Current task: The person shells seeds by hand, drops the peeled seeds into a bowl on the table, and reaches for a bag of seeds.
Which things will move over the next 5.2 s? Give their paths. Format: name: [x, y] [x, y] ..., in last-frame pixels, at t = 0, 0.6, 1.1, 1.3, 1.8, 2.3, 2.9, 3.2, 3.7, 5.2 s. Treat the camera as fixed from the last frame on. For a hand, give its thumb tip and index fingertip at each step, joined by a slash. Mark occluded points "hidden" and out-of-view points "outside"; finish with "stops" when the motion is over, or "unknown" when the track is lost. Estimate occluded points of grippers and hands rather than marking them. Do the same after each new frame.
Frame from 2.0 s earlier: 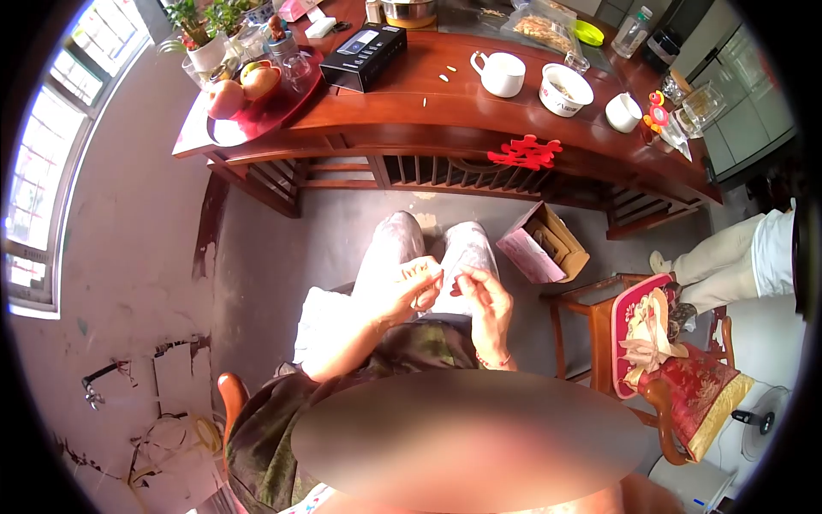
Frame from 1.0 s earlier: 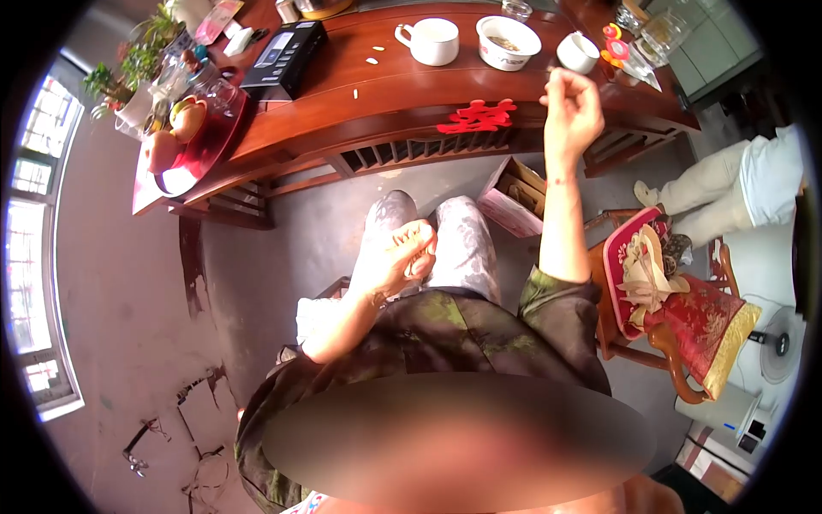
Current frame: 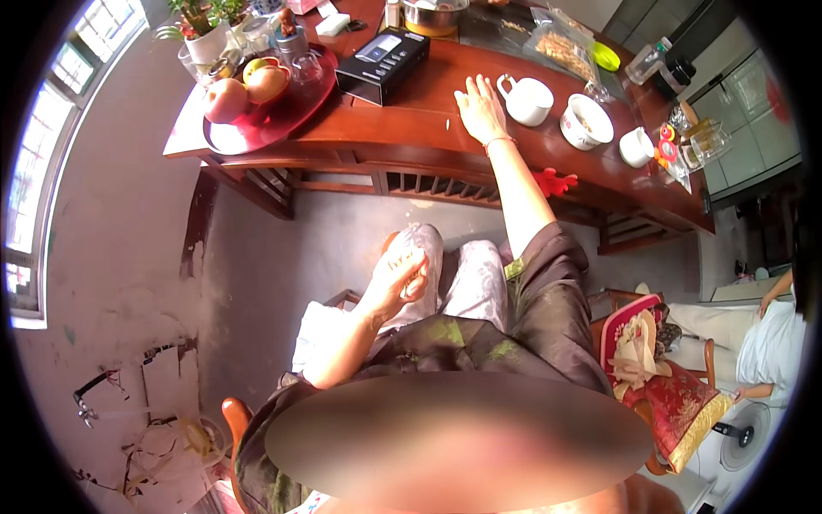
left hand: [418, 255]/[421, 272] [429, 254]/[431, 271] [426, 215]/[431, 233] [426, 219]/[430, 236] [421, 220]/[426, 236] [431, 232]/[439, 242] [426, 247]/[436, 262] [429, 251]/[436, 270] [437, 254]/[446, 279] [423, 257]/[426, 282]
right hand: [458, 93]/[470, 78] [445, 150]/[447, 125] [443, 132]/[452, 127] [450, 126]/[451, 129] [451, 161]/[456, 161] [444, 266]/[444, 258] [441, 298]/[441, 292] [441, 303]/[441, 296] [455, 306]/[468, 291] [445, 317]/[449, 309]

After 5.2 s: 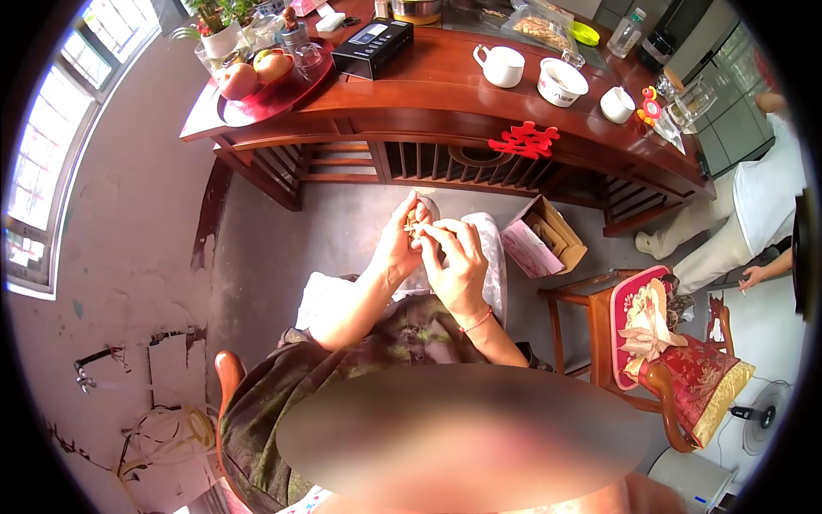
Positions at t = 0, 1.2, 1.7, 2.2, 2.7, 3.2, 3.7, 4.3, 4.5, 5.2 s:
handful of seeds: [414, 225] [359, 210] [363, 212] [361, 215] [359, 214] [361, 208] [361, 207] [366, 208] [373, 213] [424, 224]
left hand: [409, 195]/[413, 217] [358, 179]/[360, 205] [363, 178]/[364, 205] [364, 180]/[362, 209] [360, 181]/[360, 209] [364, 177]/[363, 203] [363, 177]/[362, 206] [365, 177]/[366, 201] [375, 180]/[375, 205] [427, 193]/[427, 215]
right hand: [429, 241]/[432, 230] [398, 248]/[385, 235] [447, 259]/[440, 259] [430, 271]/[422, 261] [422, 276]/[414, 266] [414, 275]/[404, 263] [421, 276]/[414, 267] [419, 274]/[414, 266] [442, 248]/[439, 235] [426, 248]/[432, 222]

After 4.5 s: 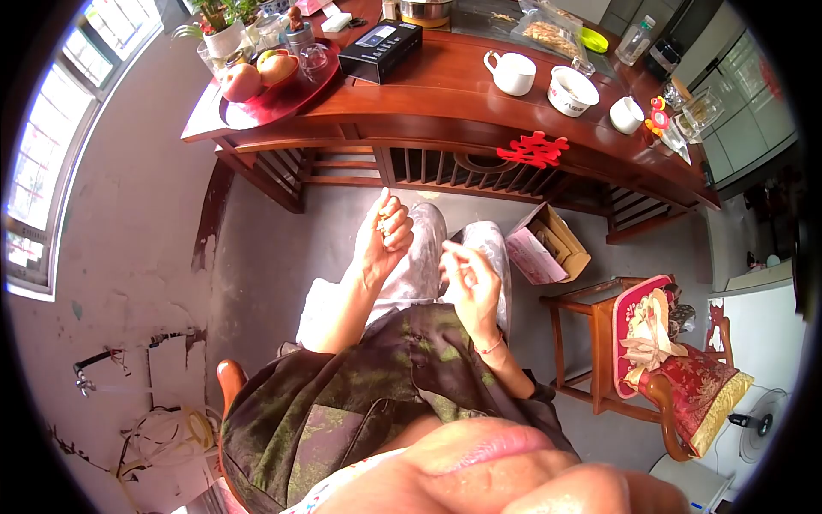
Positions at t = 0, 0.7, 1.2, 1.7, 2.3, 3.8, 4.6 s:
handful of seeds: [380, 225] [432, 237] [438, 234] [428, 241] [407, 236] [410, 240] [491, 60]
left hand: [382, 191]/[382, 217] [436, 206]/[436, 229] [433, 206]/[441, 226] [432, 215]/[432, 225] [415, 205]/[410, 229] [425, 205]/[416, 232] [494, 46]/[496, 57]
right hand: [450, 262]/[447, 248] [434, 262]/[442, 237] [438, 262]/[439, 246] [431, 270]/[426, 249] [452, 268]/[450, 248] [456, 244]/[456, 233] [514, 70]/[520, 61]

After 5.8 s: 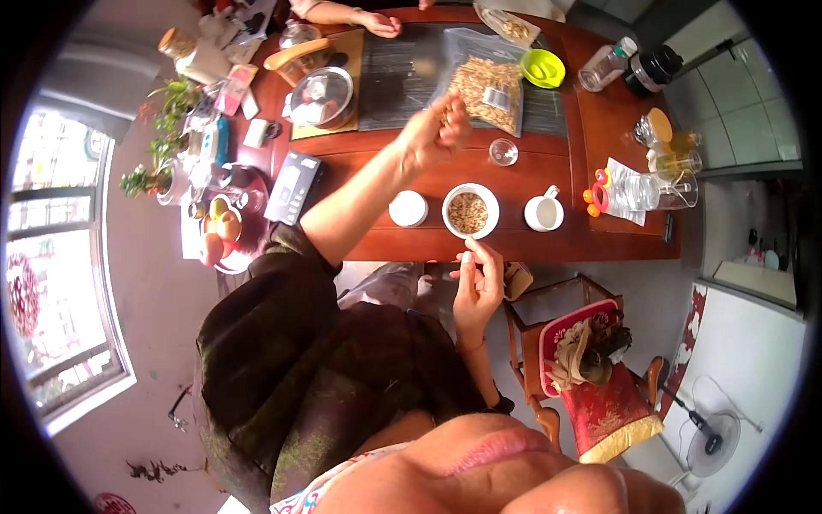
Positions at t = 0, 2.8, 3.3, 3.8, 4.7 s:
left hand: [455, 90]/[451, 108] [513, 7]/[514, 1] [514, 3]/[512, 1] [452, 55]/[441, 82] [384, 295]/[387, 303]
right hand: [468, 258]/[472, 240] [498, 191]/[499, 183] [493, 205]/[493, 195] [466, 260]/[466, 246] [401, 248]/[404, 230]

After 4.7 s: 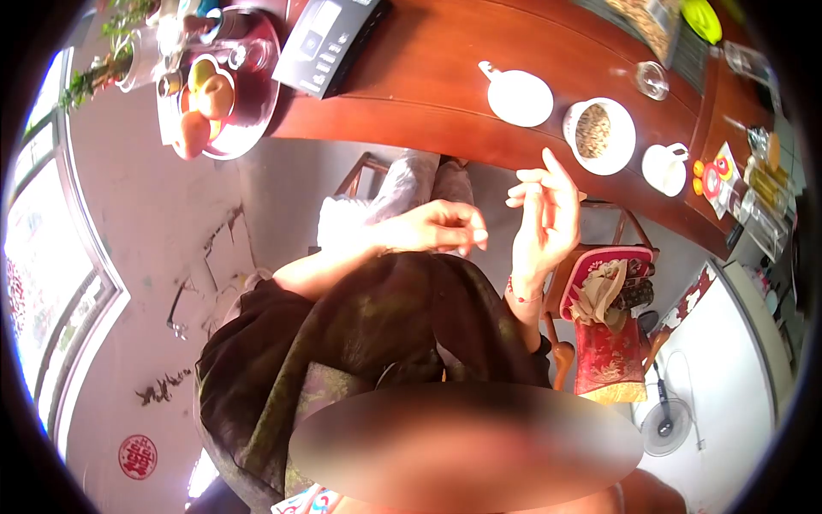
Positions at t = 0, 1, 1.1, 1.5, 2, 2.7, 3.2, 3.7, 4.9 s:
clear plastic bag of seeds: [646, 18] [646, 18] [646, 18] [646, 18] [646, 18] [646, 18] [646, 18] [646, 18] outside
left hand: [481, 239]/[480, 247] [428, 225]/[432, 225] [406, 241]/[409, 241] [293, 395]/[290, 397] [285, 439]/[277, 457] [274, 423]/[265, 434] [280, 422]/[276, 426] [385, 259]/[385, 249] [417, 224]/[417, 222]
right hand: [536, 183]/[547, 156] [454, 217]/[459, 204] [433, 236]/[438, 224] [406, 297]/[406, 292] [394, 305]/[392, 301] [408, 293]/[409, 286] [403, 299]/[402, 290] [434, 285]/[437, 277] outside

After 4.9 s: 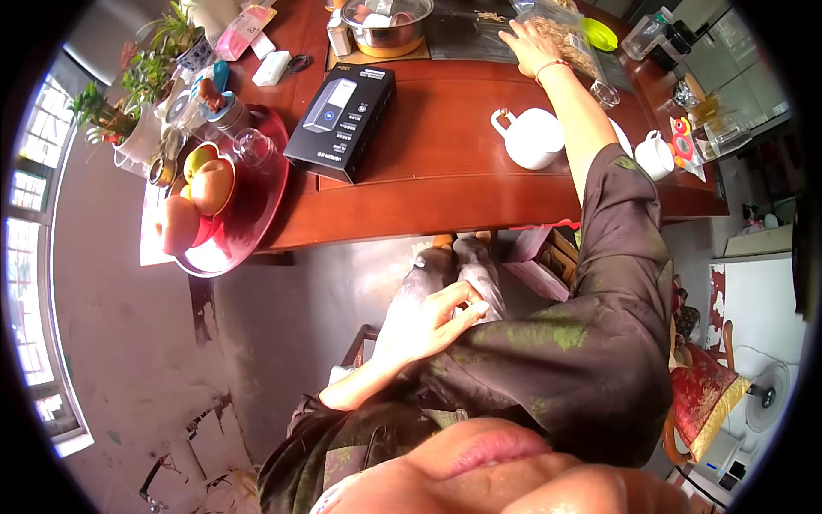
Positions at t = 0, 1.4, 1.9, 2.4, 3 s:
clear plastic bag of seeds: [563, 39] [535, 31] [521, 42] [536, 50] [544, 56]
left hand: [482, 309]/[480, 311] [472, 295]/[467, 304] [470, 310]/[465, 319] [462, 306]/[457, 314] [458, 311]/[455, 319]
right hand: [524, 54]/[505, 36] [537, 54]/[533, 44] [517, 44]/[512, 30] [462, 62]/[463, 50] [480, 73]/[480, 73]

